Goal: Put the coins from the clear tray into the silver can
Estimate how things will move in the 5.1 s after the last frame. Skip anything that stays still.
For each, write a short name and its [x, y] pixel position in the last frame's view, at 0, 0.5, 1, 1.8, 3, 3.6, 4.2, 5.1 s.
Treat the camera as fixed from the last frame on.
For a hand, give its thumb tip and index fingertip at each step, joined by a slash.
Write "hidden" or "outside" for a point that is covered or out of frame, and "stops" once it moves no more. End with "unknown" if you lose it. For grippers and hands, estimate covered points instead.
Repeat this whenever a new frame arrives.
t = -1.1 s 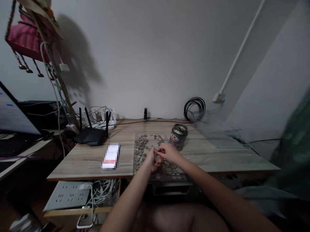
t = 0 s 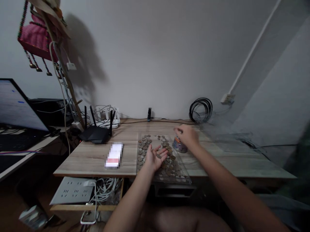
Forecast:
left hand: [151, 144]/[161, 145] [153, 144]/[161, 146] [154, 145]/[161, 147] [156, 151]/[157, 148] [149, 177]/[154, 170] [159, 150]/[163, 153] [163, 154]/[162, 153] [157, 153]/[160, 152]
right hand: [173, 133]/[174, 134] [180, 128]/[180, 129] [186, 128]/[188, 128] [167, 148]/[166, 144] [166, 177]/[161, 173] [157, 153]/[160, 157] [185, 127]/[186, 126] [185, 127]/[185, 126]

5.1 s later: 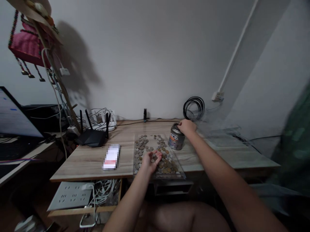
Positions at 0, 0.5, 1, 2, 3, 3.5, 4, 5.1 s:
left hand: [152, 152]/[155, 151] [150, 151]/[152, 153] [152, 152]/[156, 150] [148, 149]/[155, 149] [146, 146]/[153, 144] [145, 146]/[151, 144] [150, 153]/[150, 153] [155, 169]/[152, 168]
right hand: [178, 126]/[178, 124] [154, 159]/[152, 160] [179, 124]/[178, 123] [179, 125]/[178, 125] [179, 126]/[181, 126] [159, 151]/[158, 146] [147, 167]/[143, 162] [173, 172]/[168, 174]

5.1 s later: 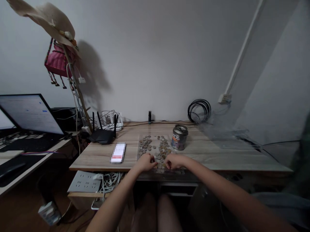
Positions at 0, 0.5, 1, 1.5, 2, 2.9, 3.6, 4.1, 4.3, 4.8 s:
handful of coins: hidden hidden hidden [147, 153] [149, 154] [155, 155] stops
left hand: [157, 163]/[154, 163] [155, 163]/[154, 165] [154, 155]/[154, 158] [147, 149]/[148, 147] [150, 150]/[151, 147] [157, 148]/[157, 150] [154, 150]/[157, 149] [154, 150]/[157, 148] [154, 150]/[158, 148] [157, 152]/[155, 148]

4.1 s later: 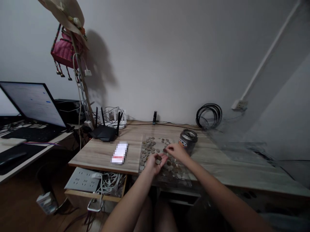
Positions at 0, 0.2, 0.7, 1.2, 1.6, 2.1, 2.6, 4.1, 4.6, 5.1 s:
left hand: [157, 154]/[161, 153] [158, 154]/[163, 153] [161, 157]/[159, 152] [162, 158]/[161, 154] [163, 155]/[164, 153] [162, 156]/[164, 153] [156, 151]/[163, 153] [163, 154]/[166, 154] [159, 162]/[156, 153] [158, 160]/[154, 151]

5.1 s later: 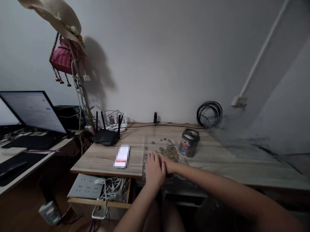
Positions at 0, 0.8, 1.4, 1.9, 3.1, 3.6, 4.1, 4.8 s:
left hand: [162, 162]/[157, 153] [168, 162]/[161, 153] [169, 178]/[169, 171] [165, 178]/[165, 177] [153, 155]/[153, 155] [156, 156]/[159, 154] [151, 152]/[151, 152] [151, 154]/[152, 153]

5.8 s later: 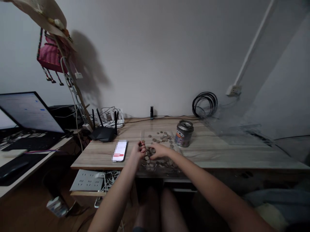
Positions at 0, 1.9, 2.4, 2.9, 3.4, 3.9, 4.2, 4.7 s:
handful of coins: [141, 148] [145, 148] [155, 150] [158, 149] [159, 152] stops
left hand: [142, 142]/[141, 143] [145, 143]/[145, 141] [155, 145]/[156, 146] [159, 146]/[159, 147] [162, 147]/[164, 147] [161, 143]/[163, 147] [159, 146]/[163, 147] [163, 147]/[163, 147]
right hand: [150, 157]/[148, 148] [153, 146]/[155, 149] [167, 134]/[167, 136] [185, 122]/[186, 122] [172, 132]/[170, 131] [168, 134]/[167, 134] [175, 129]/[174, 128] [164, 139]/[163, 140]

